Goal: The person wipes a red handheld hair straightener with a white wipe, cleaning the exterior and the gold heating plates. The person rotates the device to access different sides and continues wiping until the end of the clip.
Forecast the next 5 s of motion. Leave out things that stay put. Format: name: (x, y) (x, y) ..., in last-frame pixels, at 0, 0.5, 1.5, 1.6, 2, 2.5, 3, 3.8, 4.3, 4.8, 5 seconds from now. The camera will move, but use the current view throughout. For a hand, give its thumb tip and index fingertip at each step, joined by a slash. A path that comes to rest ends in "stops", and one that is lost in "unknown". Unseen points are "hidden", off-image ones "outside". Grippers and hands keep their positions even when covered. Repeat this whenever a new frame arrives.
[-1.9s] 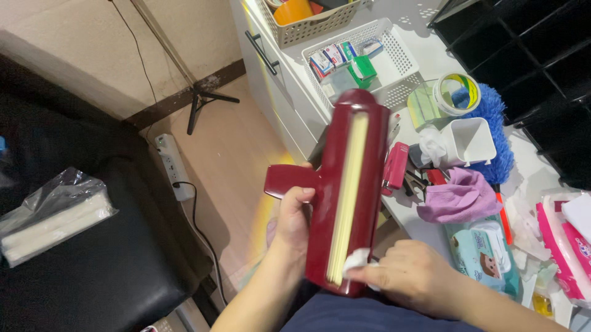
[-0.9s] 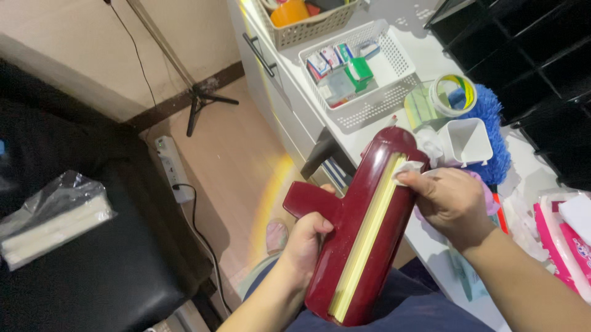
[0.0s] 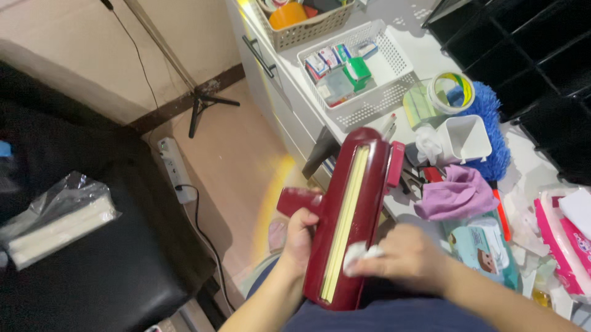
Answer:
dark red T-shaped handheld device with gold plates: (347, 219) (352, 226) (341, 222) (348, 225) (354, 221) (356, 224) (362, 224) (356, 238) (356, 235) stops
white wipe: (360, 256) (397, 187) (373, 257) (389, 240) (427, 175) (416, 140) (422, 139) (388, 149) (414, 149) (370, 134) (341, 179)
left hand: (317, 225)/(333, 208) (319, 231)/(323, 205) (308, 230)/(308, 204) (312, 236)/(312, 202) (309, 250)/(311, 207) (315, 250)/(316, 207) (328, 240)/(330, 202) (328, 235)/(334, 210) (326, 237)/(329, 206) (320, 184)/(341, 186) (286, 198)/(333, 191)
right hand: (369, 266)/(348, 272) (406, 215)/(388, 201) (381, 281)/(364, 276) (392, 256)/(383, 252) (427, 190)/(420, 183) (432, 185)/(407, 152) (411, 157)/(399, 116) (381, 162)/(378, 163) (403, 161)/(409, 150) (381, 162)/(379, 151) (353, 213)/(346, 200)

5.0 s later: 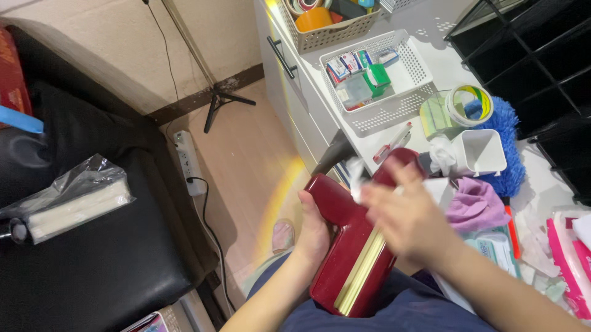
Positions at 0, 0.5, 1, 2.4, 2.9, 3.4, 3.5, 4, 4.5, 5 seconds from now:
dark red T-shaped handheld device with gold plates: (367, 234) (372, 239) (376, 255) (375, 259) (400, 249) (412, 264) (417, 266) (403, 280) (401, 276) (395, 272)
white wipe: (358, 181) (372, 204) (385, 190) (349, 252) (326, 286) (328, 284) (328, 279) (377, 257) (385, 231) (382, 244)
left hand: (302, 195)/(349, 193) (314, 195)/(356, 200) (322, 203)/(364, 211) (322, 201)/(383, 214) (348, 190)/(401, 212) (366, 199)/(404, 218) (375, 198)/(419, 239) (374, 208)/(404, 234) (371, 210)/(401, 218) (357, 205)/(401, 218)
right hand: (368, 215)/(362, 201) (371, 230)/(371, 227) (384, 217)/(379, 212) (371, 263)/(349, 263) (339, 301)/(322, 303) (344, 296)/(328, 299) (346, 288)/(326, 293) (387, 272)/(377, 267) (399, 243)/(381, 241) (396, 257)/(380, 254)

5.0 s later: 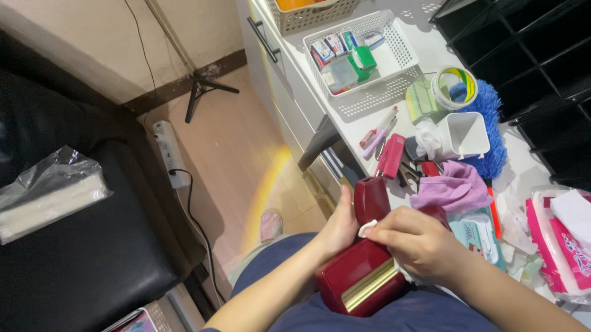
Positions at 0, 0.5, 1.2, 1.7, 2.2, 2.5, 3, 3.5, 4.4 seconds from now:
dark red T-shaped handheld device with gold plates: (381, 256) (384, 255) (374, 244) (354, 238) (350, 242) (350, 244) (350, 249) (331, 217) (343, 213)
white wipe: (368, 229) (402, 207) (424, 199) (394, 244) (360, 234) (361, 222) (398, 190) (396, 198) (381, 193)
left hand: (343, 191)/(387, 203) (364, 194)/(403, 202) (391, 195)/(410, 202) (357, 217)/(368, 209) (344, 202)/(360, 210) (345, 204)/(359, 208) (377, 221)/(369, 201) (354, 200)/(354, 164) (362, 250)/(348, 181)
right hand: (383, 242)/(367, 240) (387, 216)/(390, 175) (462, 155)/(417, 187) (415, 228)/(397, 231) (350, 230)/(376, 172) (353, 212)/(374, 174) (409, 184)/(386, 197) (400, 168)/(397, 174) (358, 233)/(369, 194)

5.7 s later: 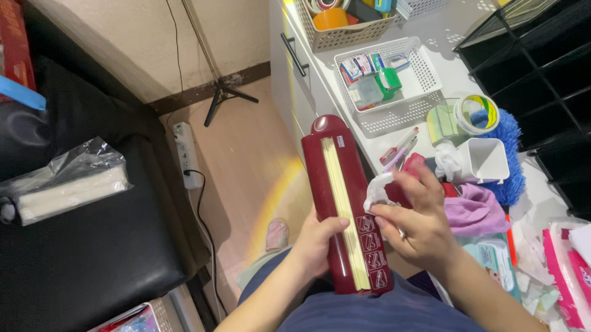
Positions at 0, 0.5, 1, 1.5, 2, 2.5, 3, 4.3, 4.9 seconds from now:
dark red T-shaped handheld device with gold plates: (347, 205) (354, 218) (360, 226) (342, 207) (346, 212) (345, 211) (336, 216) (372, 244) (377, 241)
white wipe: (379, 191) (369, 217) (371, 224) (357, 230) (359, 186) (398, 231) (414, 227) (429, 200) (456, 192)
left hand: (350, 226)/(347, 200) (349, 222)/(357, 209) (354, 227)/(359, 212) (331, 210)/(357, 208) (337, 215)/(357, 210) (342, 230)/(342, 204) (327, 223)/(340, 203) (367, 255)/(382, 233) (371, 251)/(388, 228)
right hand: (379, 222)/(374, 212) (374, 237)/(367, 231) (375, 243)/(371, 242) (383, 250)/(354, 245) (366, 209)/(359, 199) (394, 178)/(401, 207) (421, 204)/(410, 198) (415, 172)/(407, 180) (480, 180)/(465, 170)

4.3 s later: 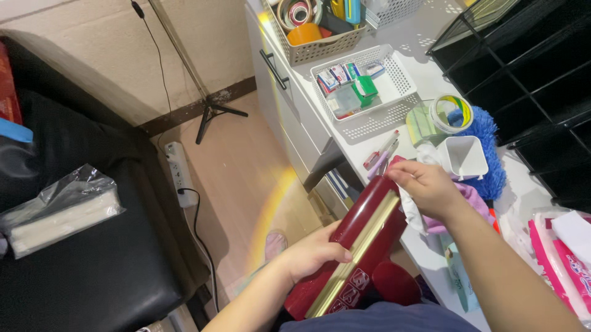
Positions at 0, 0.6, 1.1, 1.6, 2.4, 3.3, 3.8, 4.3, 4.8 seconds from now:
dark red T-shaped handheld device with gold plates: (356, 251) (360, 248) (340, 254) (354, 261) (375, 226) (372, 221) (360, 183) (361, 148) (361, 144)
white wipe: (409, 203) (437, 192) (359, 254) (394, 223) (361, 238) (360, 237) (404, 178) (430, 142) (394, 171)
left hand: (350, 263)/(366, 239) (352, 259)/(370, 234) (298, 207)/(363, 224) (308, 205)/(378, 233) (347, 262)/(343, 228) (335, 257)/(343, 229) (318, 232)/(324, 196) (319, 218)/(311, 168) (315, 209)/(314, 162)
right hand: (392, 177)/(387, 185) (457, 179)/(443, 170) (341, 242)/(343, 209) (374, 192)/(385, 203) (361, 220)/(355, 217) (354, 222)/(354, 224) (403, 165)/(396, 133) (454, 130)/(450, 114) (384, 183)/(381, 193)

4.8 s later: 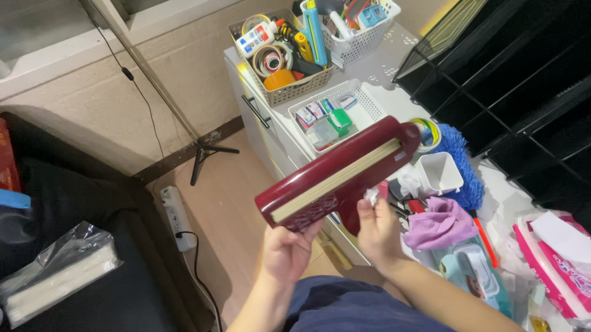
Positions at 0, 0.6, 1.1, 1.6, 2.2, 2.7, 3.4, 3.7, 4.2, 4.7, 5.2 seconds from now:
dark red T-shaped handheld device with gold plates: (338, 175) (357, 211) (308, 199) (339, 219) (348, 228) (305, 219) (334, 239) (337, 243) (380, 289) (392, 290) (393, 283)
white wipe: (373, 196) (373, 177) (388, 270) (382, 250) (410, 266) (309, 261) (310, 250) (337, 273) (314, 259) (326, 263) (333, 260)
left hand: (301, 242)/(296, 197) (386, 272)/(329, 201) (293, 214)/(343, 218) (301, 257)/(343, 216) (300, 252)/(362, 246) (255, 246)/(311, 218) (285, 238)/(347, 247) (302, 250)/(356, 272) (376, 291)/(385, 309) (396, 300)/(398, 304) (403, 294)/(404, 293)
right hand: (365, 208)/(366, 217) (349, 231)/(342, 207) (429, 279)/(395, 226) (406, 276)/(421, 277) (439, 243)/(414, 232) (322, 275)/(314, 269) (319, 259)/(313, 256) (345, 281)/(341, 283) (319, 264)/(319, 264) (342, 261)/(335, 269) (344, 261)/(335, 262)

